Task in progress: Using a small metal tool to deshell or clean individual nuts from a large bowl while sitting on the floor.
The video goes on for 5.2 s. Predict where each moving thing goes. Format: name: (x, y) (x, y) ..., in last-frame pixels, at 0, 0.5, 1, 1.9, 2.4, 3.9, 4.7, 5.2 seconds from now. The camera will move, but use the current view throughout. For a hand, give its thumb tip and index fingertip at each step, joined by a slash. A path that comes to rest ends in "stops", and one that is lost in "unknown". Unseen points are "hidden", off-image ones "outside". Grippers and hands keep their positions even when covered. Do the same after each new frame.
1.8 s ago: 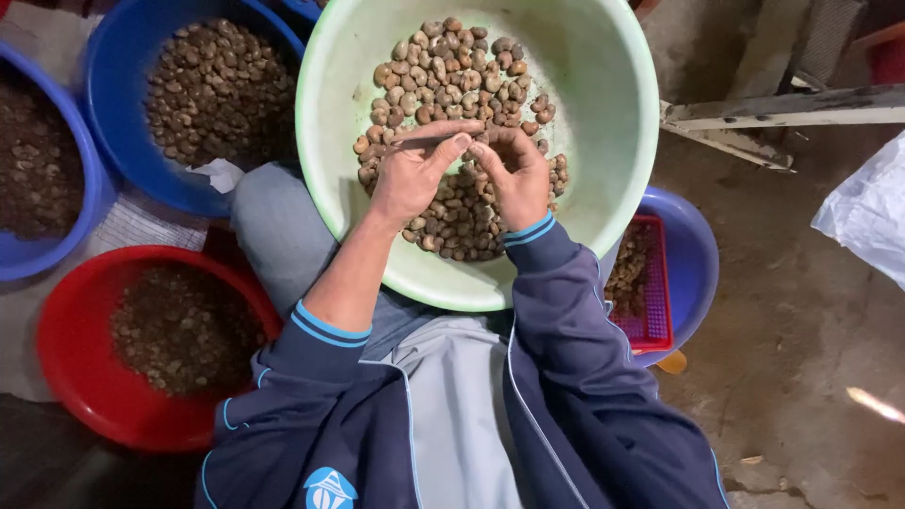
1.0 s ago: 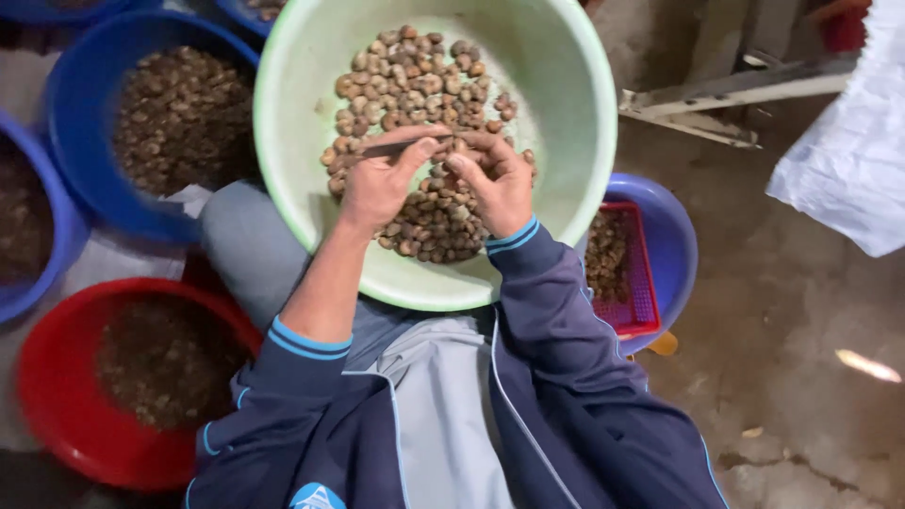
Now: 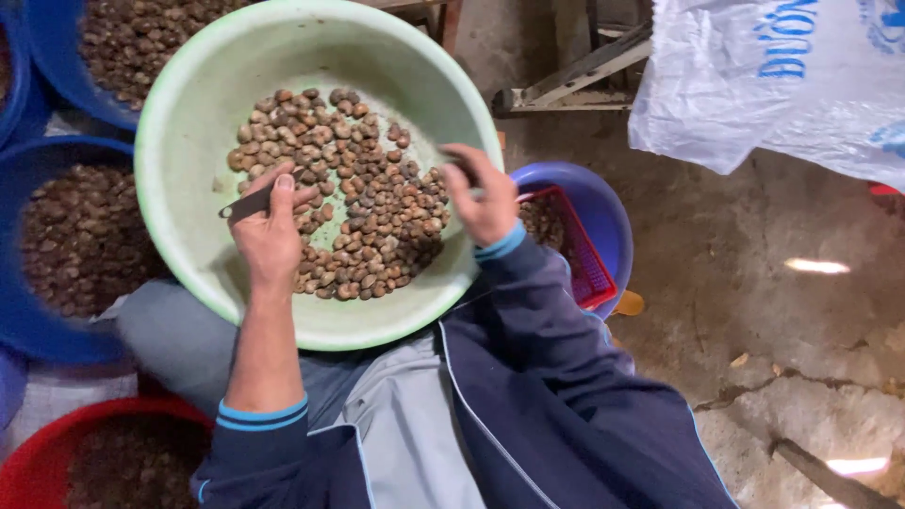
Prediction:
small flat metal knife: (252, 204) (245, 200) (238, 201) (278, 201) (281, 195) (285, 197) stops
left hand: (283, 182)/(289, 165) (271, 174)/(273, 154) (262, 178)/(265, 160) (307, 180)/(318, 165) (319, 180)/(329, 170) stops
right hand: (447, 171)/(443, 148) (363, 149)/(361, 128) (345, 132)/(330, 115) (350, 174)/(335, 161) (349, 187)/(345, 160) (339, 192)/(341, 167) stops

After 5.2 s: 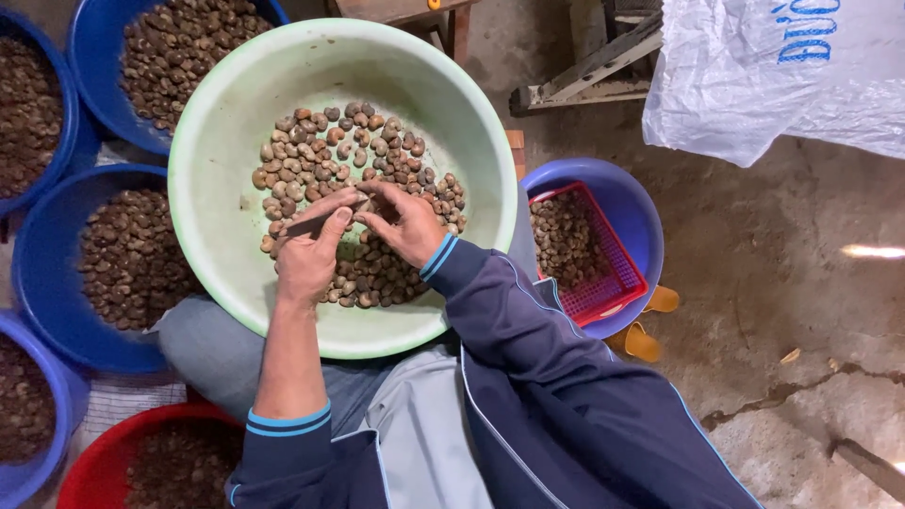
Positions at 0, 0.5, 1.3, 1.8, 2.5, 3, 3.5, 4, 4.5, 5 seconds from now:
small flat metal knife: (311, 225) (309, 224) (307, 228) (283, 219) (280, 219) (294, 217) (305, 224) (314, 224) (308, 226) (304, 223)
cashew nut: (362, 204) (362, 202) (363, 203) (541, 180) hidden hidden hidden hidden hidden hidden
cashew nut: hidden hidden hidden hidden hidden (391, 187) (366, 199) (370, 203) (366, 204) (363, 198)
left hand: (347, 206)/(353, 195) (344, 206)/(353, 197) (348, 208)/(358, 190) (316, 197)/(324, 183) (309, 200)/(310, 180) (320, 201)/(329, 190) (332, 207)/(344, 193) (342, 210)/(352, 201) (339, 209)/(349, 199) (338, 209)/(345, 194)
right hand: (362, 213)/(363, 182) (362, 214)/(366, 185) (373, 205)/(357, 196) (540, 188)/(533, 164) (428, 176)/(414, 149) (390, 192)/(399, 175) (366, 208)/(365, 182) stops

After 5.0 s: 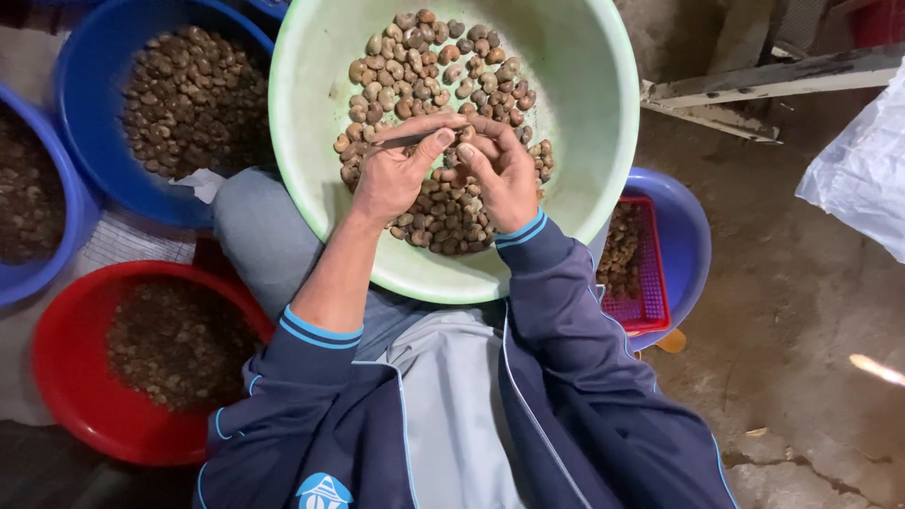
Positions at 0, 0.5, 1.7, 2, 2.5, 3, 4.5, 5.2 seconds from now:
small flat metal knife: (410, 139) (407, 138) (435, 147) (422, 138) (407, 130) (410, 138) (404, 143) (401, 139)
cashew nut: hidden hidden hidden hidden hidden (469, 131) (464, 134) (496, 136)
left hand: (452, 136)/(464, 124) (449, 132)/(465, 118) (449, 151)/(455, 146) (439, 139)/(447, 130) (429, 128)/(433, 113) (446, 137)/(457, 121) (445, 141)/(458, 126) (446, 135)/(455, 116)
right hand: (467, 148)/(471, 125) (486, 137)/(472, 124) (654, 207)/(672, 190) (494, 189)/(487, 164) (450, 171)/(447, 151) (474, 139)/(475, 121) (469, 146)/(476, 124) (500, 150)/(501, 126)

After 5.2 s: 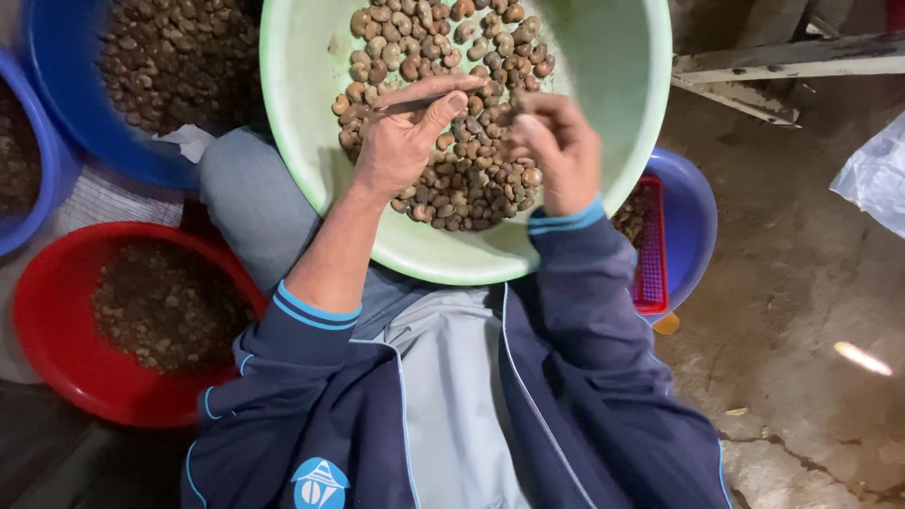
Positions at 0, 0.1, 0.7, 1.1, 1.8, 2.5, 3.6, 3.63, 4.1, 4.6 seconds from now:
cashew nut: (516, 107) (564, 128) (687, 197) hidden hidden hidden hidden hidden hidden hidden
cashew nut: hidden hidden hidden hidden hidden (482, 100) (476, 106) (480, 106) (481, 107) (656, 154)
left hand: (464, 102)/(475, 82) (461, 102)/(471, 85) (454, 102)/(464, 89) (454, 105)/(459, 90) (450, 94)/(456, 75) (462, 110)/(473, 96) (458, 105)/(468, 86) (460, 108)/(471, 90) (462, 106)/(474, 89) (463, 109)/(473, 96)
right hand: (520, 123)/(522, 96) (572, 141)/(580, 116) (674, 200)/(701, 182) (470, 179)/(466, 157) (449, 125)/(448, 108) (483, 111)/(483, 84) (477, 120)/(485, 100) (478, 118)/(484, 101) (481, 124)/(482, 107) (648, 165)/(655, 156)

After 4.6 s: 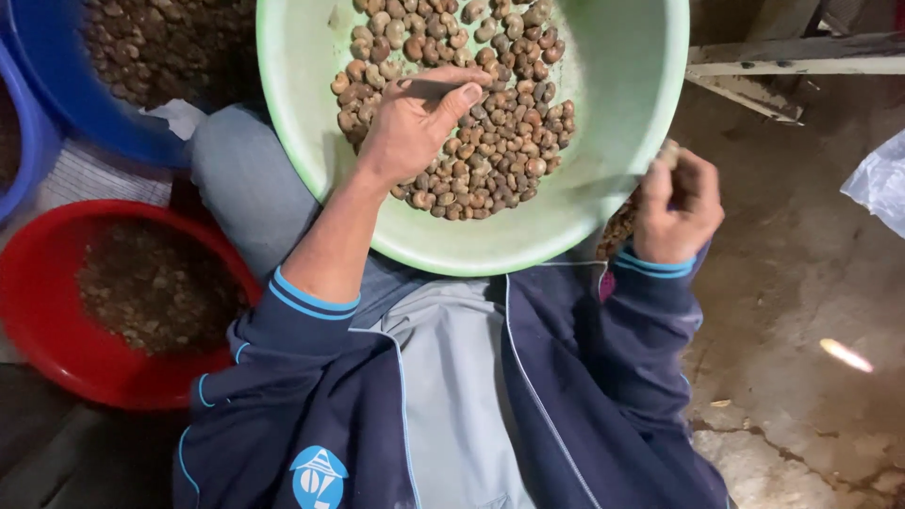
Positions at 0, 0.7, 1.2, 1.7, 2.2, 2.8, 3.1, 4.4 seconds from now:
cashew nut: hidden hidden hidden (491, 120) (498, 82) (503, 90) (497, 95) (497, 104)
left hand: (474, 96)/(485, 82) (466, 83)/(476, 72) (461, 91)/(462, 80) (464, 86)/(473, 70) (482, 99)/(497, 82) (481, 102)/(495, 89) stops
right hand: (659, 162)/(666, 153) (610, 179)/(619, 157) (458, 176)/(452, 169) (490, 137)/(489, 118) (510, 105)/(514, 72) (498, 110)/(510, 78) (489, 112)/(502, 79) (487, 112)/(502, 96)

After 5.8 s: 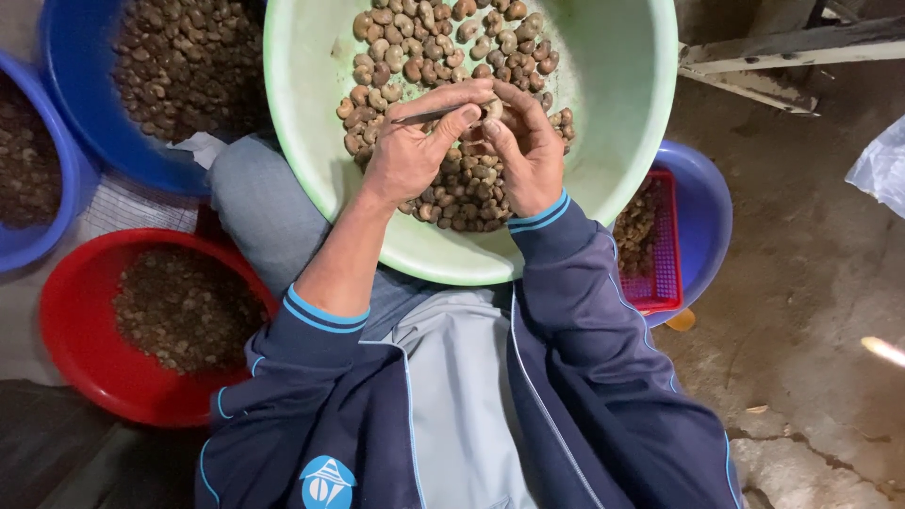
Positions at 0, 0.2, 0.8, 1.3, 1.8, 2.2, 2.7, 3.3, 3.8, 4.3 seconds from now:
cashew nut: (491, 109) (494, 113) (492, 113) (632, 160) hidden hidden hidden hidden hidden hidden
left hand: (476, 116)/(488, 95) (481, 129)/(495, 112) (476, 122)/(486, 100) (474, 114)/(485, 99) (466, 115)/(475, 104) (462, 111)/(469, 95) (455, 105)/(460, 88) (458, 105)/(464, 92) (474, 118)/(484, 99) (473, 120)/(485, 105)
right hand: (491, 126)/(496, 86) (483, 127)/(499, 91) (478, 127)/(501, 101) (622, 170)/(644, 149) (680, 224)/(696, 218) (535, 187)/(544, 158) (456, 168)/(452, 160) (472, 174)/(459, 156) (504, 110)/(487, 80) (491, 126)/(495, 90)

